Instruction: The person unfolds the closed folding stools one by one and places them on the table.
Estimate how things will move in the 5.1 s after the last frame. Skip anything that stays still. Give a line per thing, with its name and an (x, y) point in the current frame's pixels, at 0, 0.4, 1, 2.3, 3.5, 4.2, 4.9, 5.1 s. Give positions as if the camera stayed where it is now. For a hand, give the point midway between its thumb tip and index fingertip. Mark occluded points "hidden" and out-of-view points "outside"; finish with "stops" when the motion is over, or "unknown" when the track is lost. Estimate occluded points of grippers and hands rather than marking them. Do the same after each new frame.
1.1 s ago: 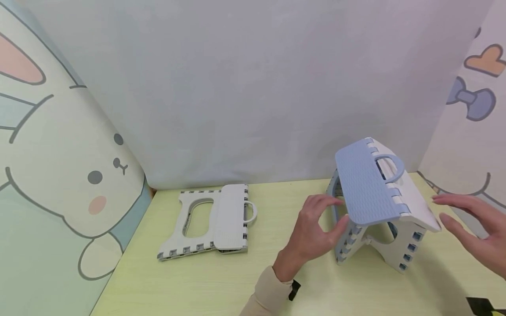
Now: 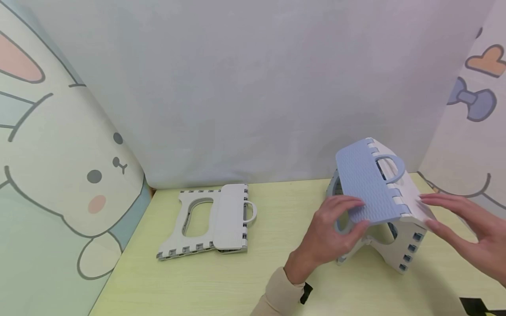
right hand: (434, 214) (429, 216) (424, 219) (429, 220) (429, 220) unknown

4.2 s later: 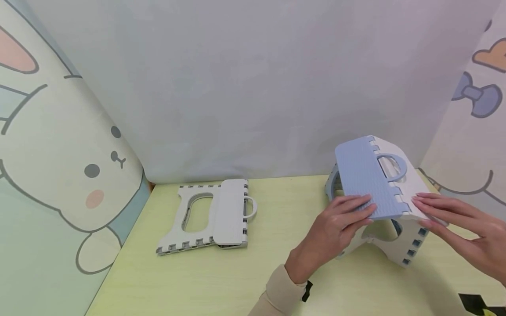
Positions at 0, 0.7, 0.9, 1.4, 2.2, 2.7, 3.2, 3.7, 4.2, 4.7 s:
left hand: (377, 218) (376, 217) (375, 218) (376, 217) (376, 218) (372, 218) (368, 217) (360, 218) (357, 220) (352, 222)

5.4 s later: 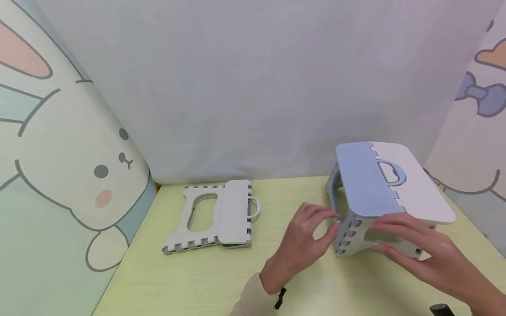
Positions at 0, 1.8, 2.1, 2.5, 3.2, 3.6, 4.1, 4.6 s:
left hand: (341, 224) (320, 234) (316, 234) (309, 234) (300, 237) (295, 236) (291, 234) (285, 235)
right hand: (383, 246) (337, 256) (334, 256) (330, 256) (320, 253) (316, 248) (313, 241) (309, 239)

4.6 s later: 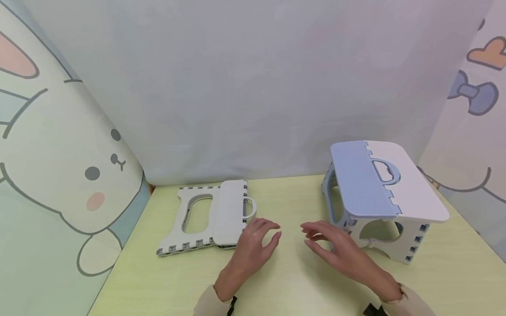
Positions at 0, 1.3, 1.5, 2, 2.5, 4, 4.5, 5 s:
left hand: (280, 235) (265, 234) (264, 234) (259, 235) (255, 235) (238, 235) (233, 235) (226, 236)
right hand: (305, 239) (297, 234) (295, 233) (290, 233) (287, 229) (280, 226) (277, 226) (275, 224)

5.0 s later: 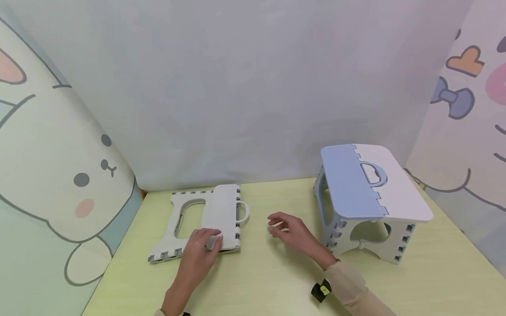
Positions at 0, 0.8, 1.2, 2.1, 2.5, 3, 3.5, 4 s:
left hand: (219, 240) (209, 241) (205, 241) (196, 241) (192, 242) stops
right hand: (268, 227) (264, 225) (261, 223) (257, 221) (257, 220) (255, 220) (252, 219) (250, 217)

